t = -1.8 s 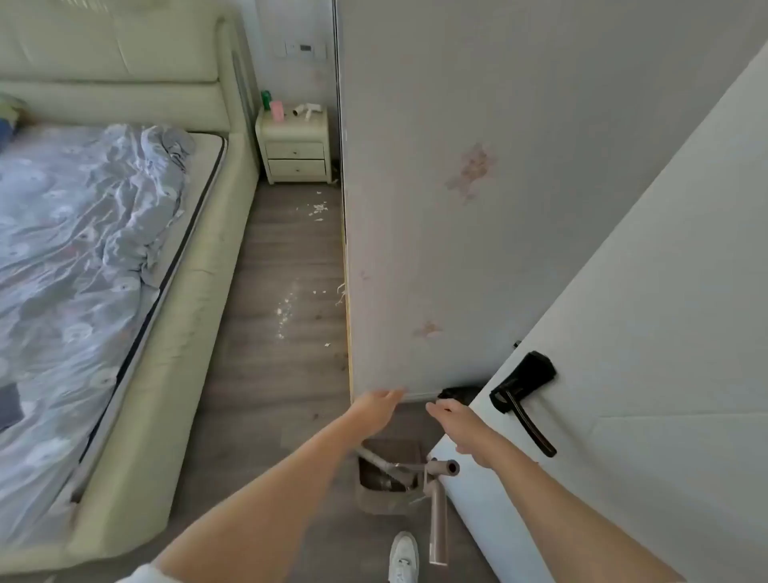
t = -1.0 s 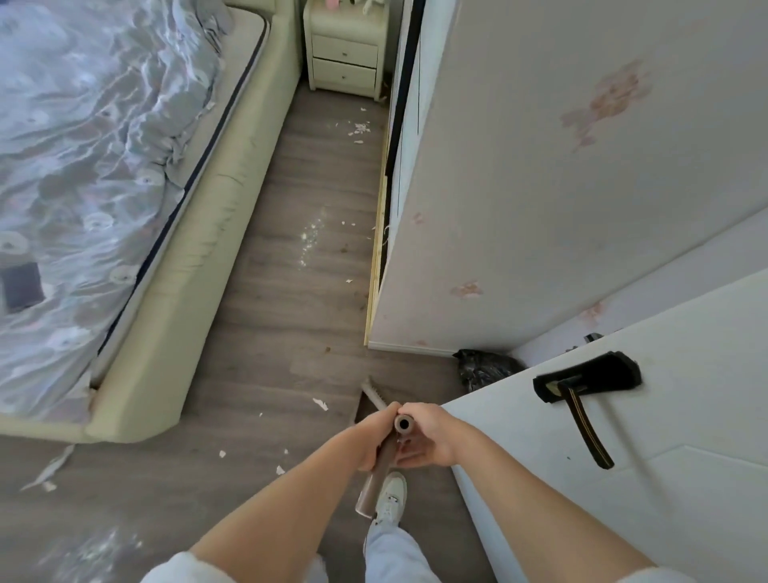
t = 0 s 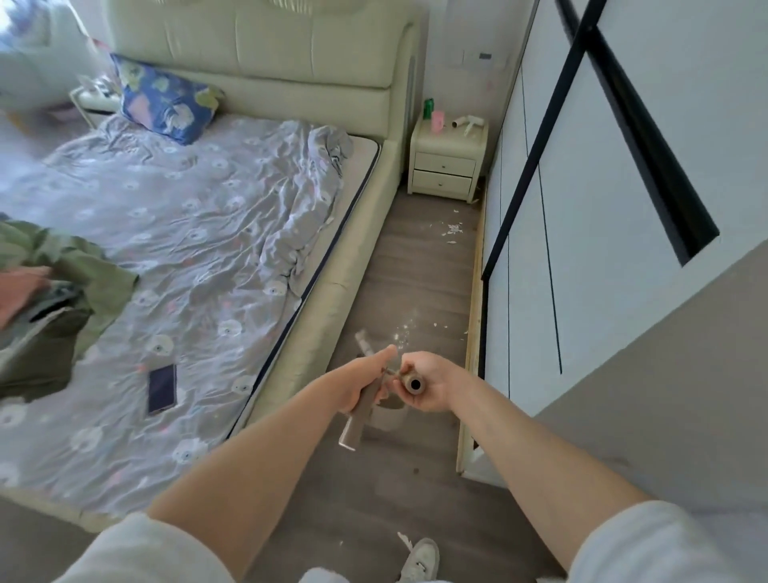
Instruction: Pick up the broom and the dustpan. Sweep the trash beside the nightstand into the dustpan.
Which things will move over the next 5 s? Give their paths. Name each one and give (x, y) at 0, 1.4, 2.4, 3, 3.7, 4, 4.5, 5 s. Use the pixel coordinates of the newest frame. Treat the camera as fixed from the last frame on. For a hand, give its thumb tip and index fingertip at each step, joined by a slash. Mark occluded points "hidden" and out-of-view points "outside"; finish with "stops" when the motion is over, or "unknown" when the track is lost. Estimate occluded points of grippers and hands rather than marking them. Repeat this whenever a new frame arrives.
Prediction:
long-handled brown broom: (406, 380) (450, 128) (464, 124) (450, 128) (453, 142) (437, 140) (433, 125) (419, 135)
long-handled brown dustpan: (379, 411) (419, 131) (426, 116) (424, 117) (415, 121) (413, 121) (413, 127) (406, 127)
white paper scraps: (452, 230) (452, 230) (452, 230) (432, 240) (424, 250) (412, 248) (405, 241) (403, 242)
left hand: (401, 346)/(392, 377) (425, 136)/(419, 148) (422, 125)/(419, 131) (420, 123)/(417, 132) (409, 132)/(405, 141) (406, 136)/(405, 140) (404, 139)/(403, 148) (405, 142)/(405, 149)
right hand: (400, 375)/(392, 374) (454, 159)/(453, 167) (475, 141)/(472, 144) (466, 145)/(464, 152) (469, 159)/(468, 165) (464, 155)/(461, 160) (461, 138)/(458, 144) (441, 148)/(441, 155)

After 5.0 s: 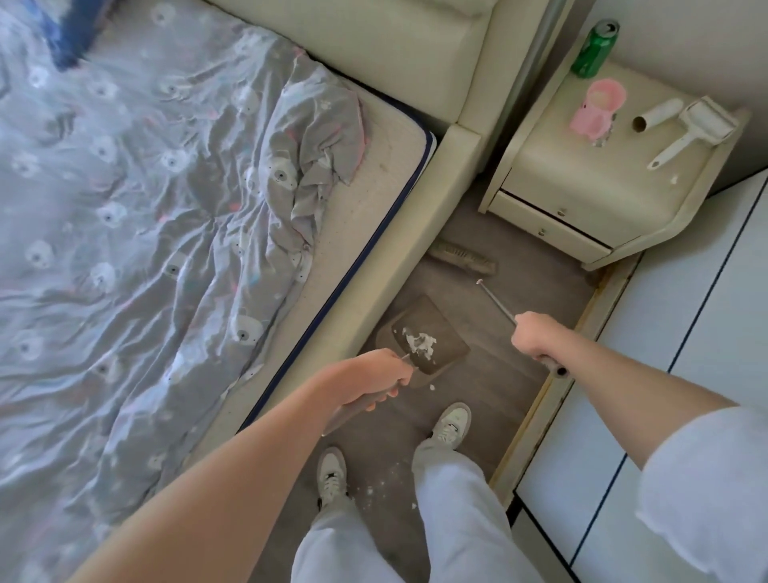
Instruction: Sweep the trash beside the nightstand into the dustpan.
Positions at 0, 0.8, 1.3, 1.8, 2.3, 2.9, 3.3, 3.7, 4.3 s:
long-handled brown broom: (482, 286) (447, 341) (427, 366) (429, 415) (423, 456) (445, 446) (442, 466) (429, 496) outside
long-handled brown dustpan: (419, 345) (363, 401) (346, 430) (301, 485) (327, 500) (339, 493) (343, 503) (338, 523) outside
white paper scraps: (421, 344) (396, 372) (393, 383) (377, 400) (377, 408) (375, 411) (375, 411) (374, 412) (348, 433)
left hand: (401, 380)/(404, 377) (342, 441)/(348, 435) (317, 481)/(324, 471) (278, 532)/(283, 526) (285, 551)/(294, 539) (302, 535)/(312, 524) (298, 529)/(303, 506) (281, 561)/(290, 547) outside
right hand: (529, 338)/(526, 335) (496, 400)/(492, 389) (487, 433)/(475, 400) (483, 509)/(475, 474) (477, 538)/(472, 516) (486, 518)/(480, 519) (483, 549)/(474, 541) outside/(483, 562) outside

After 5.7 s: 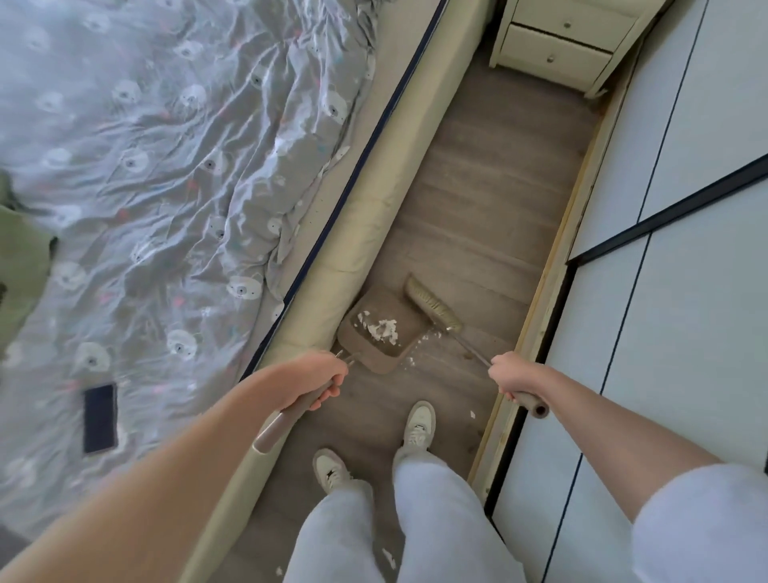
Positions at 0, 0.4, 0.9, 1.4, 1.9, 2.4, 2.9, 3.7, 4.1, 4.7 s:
long-handled brown broom: (456, 337) (435, 310) (399, 436) (442, 431) (417, 432) (392, 473) (479, 509) (434, 484) (388, 488) (331, 479)
long-handled brown dustpan: (379, 333) (338, 392) (267, 489) (319, 459) (343, 453) (341, 470) (342, 497) (334, 493) (302, 523) (250, 563)
white paper scraps: (382, 329) (339, 391) (267, 490) (317, 461) (342, 454) (341, 467) (341, 489) (335, 487) (302, 520) (250, 557)
left hand: (333, 383)/(342, 379) (290, 445)/(299, 443) (250, 537)/(252, 537) (307, 501)/(314, 500) (307, 483)/(313, 465) (305, 491)/(315, 473) (300, 527)/(314, 514) (283, 538)/(296, 533) (255, 579)/(270, 573) outside
right hand: (502, 375)/(498, 381) (477, 352)/(472, 356) (476, 496)/(471, 493) (475, 486)/(469, 488) (448, 496)/(443, 491) (449, 541)/(439, 528) (507, 582)/(501, 579) (503, 572)/(492, 548) (447, 549)/(441, 541) (379, 532)/(381, 527)

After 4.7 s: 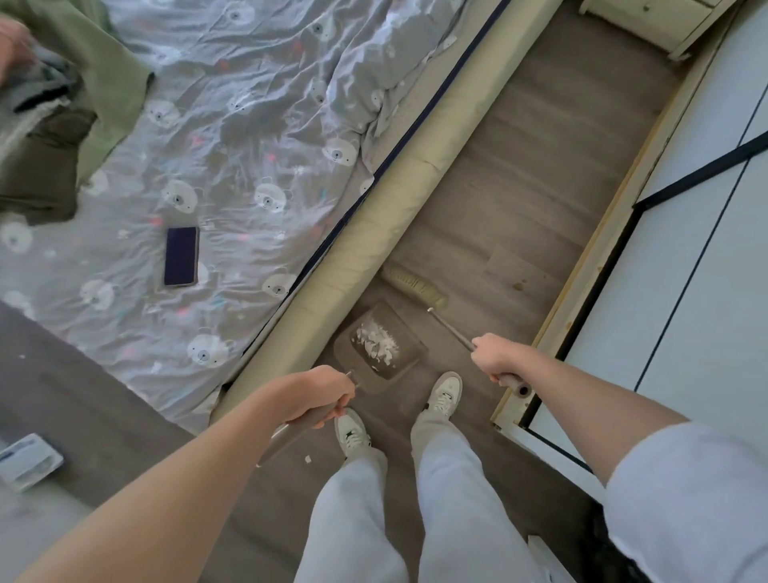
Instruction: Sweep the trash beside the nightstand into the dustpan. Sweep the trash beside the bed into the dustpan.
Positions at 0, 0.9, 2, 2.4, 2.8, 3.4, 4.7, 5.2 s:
long-handled brown broom: (434, 314) (458, 404) (409, 461) outside outside outside outside outside
long-handled brown dustpan: (377, 347) (375, 422) outside outside outside outside outside outside
white paper scraps: (377, 343) (368, 416) outside outside outside outside outside outside
left hand: (337, 402)/(348, 402) (346, 444)/(355, 437) outside outside outside outside outside outside
right hand: (483, 359)/(480, 361) (532, 477)/(520, 450) (456, 512)/(450, 522) outside outside outside outside outside

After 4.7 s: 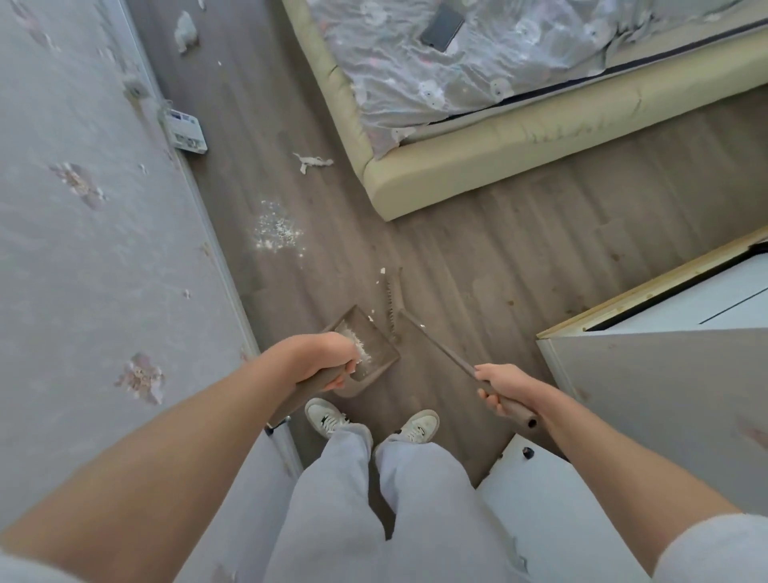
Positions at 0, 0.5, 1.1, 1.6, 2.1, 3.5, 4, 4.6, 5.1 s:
long-handled brown broom: (427, 331) (403, 282) (410, 269) (365, 330) (339, 445) (391, 287) (328, 145) (262, 117) (234, 117)
long-handled brown dustpan: (362, 351) (359, 332) (373, 363) (313, 497) (292, 541) (343, 385) (264, 236) (214, 175) (197, 190)
white paper scraps: (358, 349) (355, 328) (368, 358) (306, 494) (285, 544) (341, 383) (253, 231) (207, 171) (190, 187)
twisted white tissue strip: (312, 161) (312, 161) (312, 161) (312, 161) (312, 161) (312, 161) (262, 111) (222, 109) (204, 138)
left hand: (343, 370)/(349, 367) (352, 365)/(358, 364) (352, 447)/(363, 436) (325, 569)/(332, 559) outside (329, 392)/(332, 387) (270, 259)/(278, 258) (213, 215)/(220, 213) (190, 234)/(201, 232)
right hand: (482, 377)/(473, 372) (451, 315)/(448, 318) (480, 281)/(472, 287) (426, 338)/(420, 343) (416, 414)/(414, 413) (470, 301)/(453, 292) (392, 169)/(385, 176) (303, 133)/(298, 129) (290, 107)/(294, 120)

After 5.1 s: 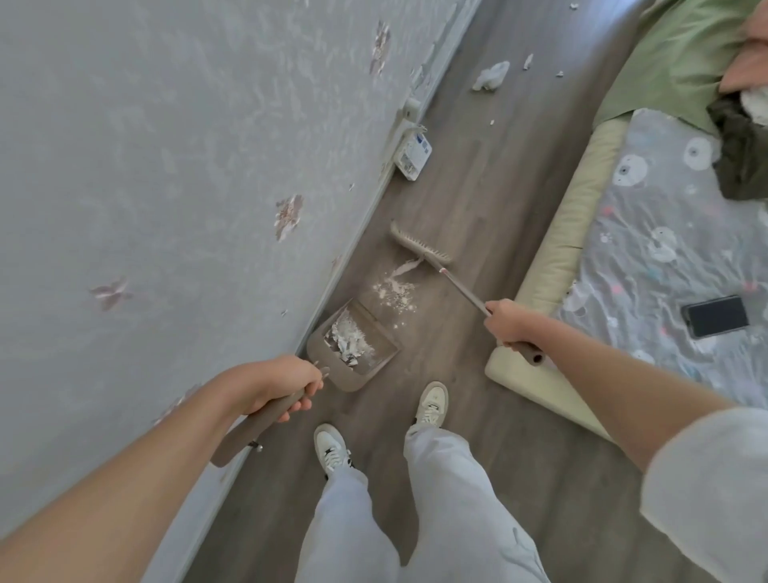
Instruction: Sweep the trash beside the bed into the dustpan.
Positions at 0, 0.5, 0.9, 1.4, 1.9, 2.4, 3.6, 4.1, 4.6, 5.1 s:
long-handled brown broom: (446, 274) (421, 314) (404, 342) (403, 349) (420, 320) (386, 345) (379, 323) (418, 367) (382, 407) (408, 398)
long-handled brown dustpan: (350, 347) (333, 356) (326, 364) (327, 372) (331, 391) (303, 440) (306, 405) (300, 415) (304, 429) (303, 437)
white paper scraps: (348, 339) (332, 347) (327, 353) (328, 363) (330, 384) (301, 433) (301, 398) (297, 408) (294, 424) (298, 430)
twisted white tissue strip: (406, 267) (368, 300) (344, 308) hidden hidden hidden hidden hidden hidden hidden
left hand: (306, 392)/(317, 392) (306, 403)/(314, 404) (297, 412)/(306, 411) (296, 415)/(306, 412) (292, 464)/(305, 458) (267, 515)/(280, 507) (282, 469)/(290, 463) (281, 471)/(290, 466) (290, 473)/(300, 466) (291, 480)/(302, 473)
right hand: (498, 321)/(491, 325) (488, 373)/(477, 364) (473, 406)/(457, 397) (459, 413)/(451, 415) (492, 364)/(481, 363) (461, 379)/(443, 363) (466, 346)/(445, 330) (515, 395)/(493, 377) (483, 446)/(463, 428) (488, 457)/(473, 456)

